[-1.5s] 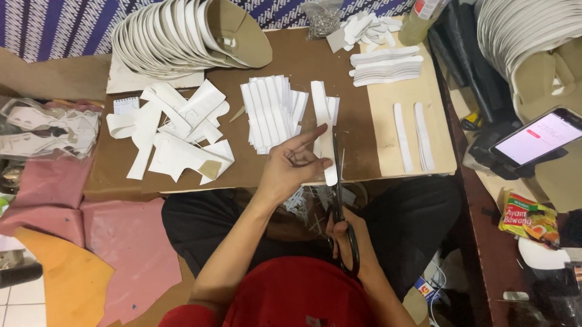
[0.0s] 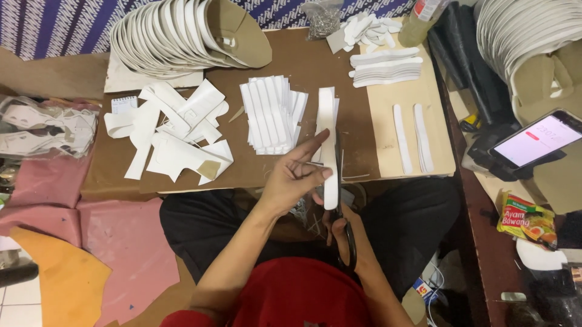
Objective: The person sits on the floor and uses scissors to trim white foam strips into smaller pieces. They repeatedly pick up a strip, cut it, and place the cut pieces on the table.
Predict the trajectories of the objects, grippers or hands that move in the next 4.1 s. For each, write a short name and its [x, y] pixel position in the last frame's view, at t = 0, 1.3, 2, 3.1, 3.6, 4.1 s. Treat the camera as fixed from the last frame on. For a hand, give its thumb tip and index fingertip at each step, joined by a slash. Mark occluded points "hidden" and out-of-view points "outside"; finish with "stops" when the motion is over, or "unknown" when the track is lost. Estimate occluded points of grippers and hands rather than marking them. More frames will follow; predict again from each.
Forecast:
narrow white foam strip: [328, 150] [332, 174] [328, 178] [337, 191] [315, 202] [316, 195]
left hand: [330, 175]/[327, 134] [333, 168]/[330, 129] [330, 171]/[323, 121] [337, 183]/[329, 183] [336, 166]/[328, 171] [336, 163]/[332, 173]
right hand: [341, 224]/[323, 224] [339, 222]/[323, 180] [335, 231]/[325, 223] [348, 223]/[324, 209] [318, 221]/[323, 223] [310, 216]/[319, 207]

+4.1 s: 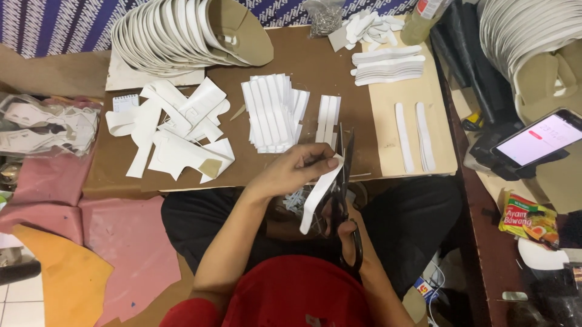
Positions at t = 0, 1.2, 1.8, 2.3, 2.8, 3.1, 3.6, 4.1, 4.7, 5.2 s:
black scissors: [344, 197] [343, 197] [344, 202] [345, 206] [364, 204] [366, 148] [362, 137] stops
narrow white foam strip: [317, 193] [305, 185] [312, 167] [317, 168] [309, 165] [333, 159] [352, 157] [415, 141] [432, 125] [429, 115]
left hand: [339, 161]/[334, 171] [336, 165]/[334, 167] [333, 171]/[328, 181] [334, 178]/[329, 182] [331, 158]/[334, 163] [333, 152]/[335, 140] [347, 137]/[342, 134] [407, 120]/[401, 122] [423, 109]/[414, 112] [379, 126]/[369, 131]
right hand: [312, 214]/[321, 206] [351, 225]/[327, 214] [356, 237]/[338, 234] [355, 232]/[342, 236] [348, 212]/[362, 222] [361, 167]/[379, 161] [365, 145]/[365, 153] [412, 156]/[414, 155] [431, 137]/[435, 142] [421, 133]/[431, 123]

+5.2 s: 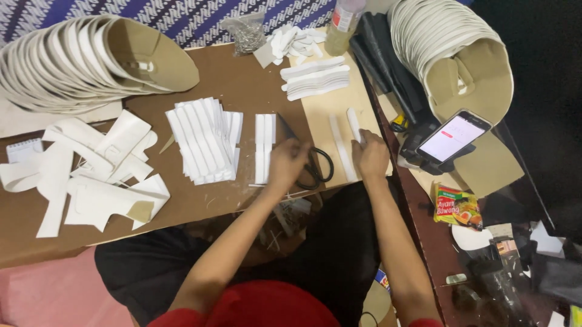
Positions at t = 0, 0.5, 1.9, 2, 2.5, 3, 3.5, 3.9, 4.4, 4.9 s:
black scissors: [307, 154] [307, 154] [313, 156] [314, 166] [326, 164] [310, 184] [301, 196] [288, 222] [271, 234] [273, 235]
narrow white foam strip: [355, 127] [349, 132] [352, 154] stops
wide notched white foam strip: [265, 147] [265, 147] [265, 147] [263, 148] [272, 167] [264, 184] [246, 181] [223, 161] [237, 176] [237, 175]
left hand: [310, 145]/[303, 149] [262, 157]/[249, 154] [278, 185]/[269, 191] [272, 157]/[251, 149] [266, 160]/[267, 157] [253, 165]/[243, 138] [269, 203]/[262, 168] [247, 191]/[238, 159] [258, 203]/[251, 172] [256, 203]/[249, 173]
right hand: [354, 142]/[361, 131] [352, 140]/[367, 127] [307, 175]/[319, 167] [302, 177]/[314, 181] [303, 176]/[318, 180] [277, 191]/[303, 191] [263, 200]/[289, 194] [278, 236]/[273, 239] [271, 256]/[259, 246] [277, 254]/[258, 247]

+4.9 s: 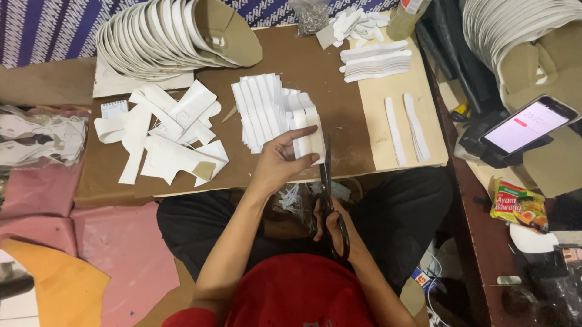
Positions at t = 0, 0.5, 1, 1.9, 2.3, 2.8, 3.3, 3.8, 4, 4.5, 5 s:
black scissors: [327, 197] [328, 197] [329, 197] [329, 198] [330, 199] [334, 189] [333, 186] [333, 193] stops
wide notched white foam strip: [307, 130] [308, 131] [307, 132] [306, 129] [308, 131] [310, 135] [304, 149] [313, 164] [312, 164] [314, 163] [317, 179]
left hand: [318, 162]/[314, 133] [321, 163]/[317, 132] [321, 164]/[316, 134] [322, 160]/[314, 122] [321, 165]/[313, 126] [323, 169]/[314, 123] [306, 154]/[298, 125] [319, 164]/[310, 134] [320, 164]/[317, 132] [324, 165]/[315, 130] [327, 163]/[317, 126]
right hand: [333, 211]/[310, 209] [332, 209]/[314, 218] [323, 206]/[323, 226] [333, 213]/[322, 228] [335, 210]/[322, 226] [331, 198]/[325, 214] [333, 197]/[321, 202] [328, 209]/[315, 194] [315, 208]/[314, 192] [323, 202]/[317, 214] [331, 205]/[317, 181]

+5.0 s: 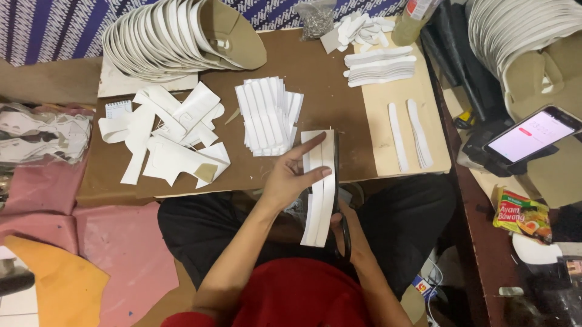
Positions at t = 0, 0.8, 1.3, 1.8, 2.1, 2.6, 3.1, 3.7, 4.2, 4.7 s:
black scissors: [337, 200] [340, 189] [385, 179] [361, 179] [366, 178] [357, 180] [339, 194] [338, 200] [340, 202] [343, 208]
wide notched white foam strip: [319, 186] [318, 185] [357, 183] [337, 183] [318, 171] [308, 171] [305, 184] [300, 186] [299, 185] [298, 180]
left hand: [329, 170]/[320, 133] [323, 166]/[315, 134] [326, 169]/[325, 142] [319, 139]/[328, 154] [332, 160]/[327, 155] [325, 156]/[318, 157] [332, 167]/[322, 171] [324, 173]/[319, 176] [322, 176]/[316, 179] [327, 182]/[316, 180]
right hand: [333, 213]/[319, 187] [335, 194]/[325, 207] [351, 180]/[365, 178] [333, 190]/[348, 188] [340, 174]/[355, 164] [357, 177]/[351, 193] [343, 219]/[320, 206] [342, 227]/[322, 216] [341, 234]/[330, 201] [347, 226]/[325, 213]

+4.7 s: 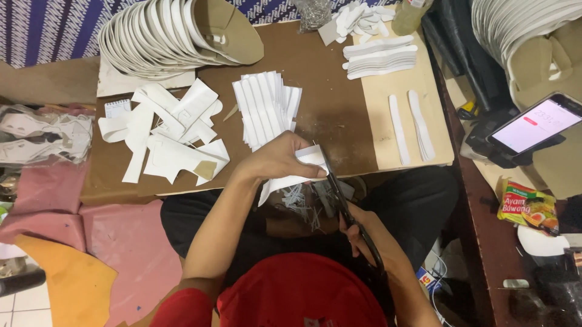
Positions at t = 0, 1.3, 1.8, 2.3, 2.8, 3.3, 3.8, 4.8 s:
wide notched white foam strip: [295, 174] [313, 130] [324, 122] [333, 127] [334, 128] [326, 108] [329, 120] [323, 121]
left hand: [324, 176]/[313, 174] [335, 158]/[323, 134] [331, 157]/[319, 128] [331, 160]/[327, 123] [333, 161]/[329, 123] [322, 146]/[318, 113] [324, 154]/[322, 118] [323, 158]/[314, 106]
right hand: [345, 220]/[324, 207] [346, 208]/[320, 219] [349, 215]/[323, 221] [345, 214]/[323, 222] [345, 216]/[323, 215] [338, 222]/[326, 225] [337, 220]/[328, 225] [326, 211]/[333, 226]

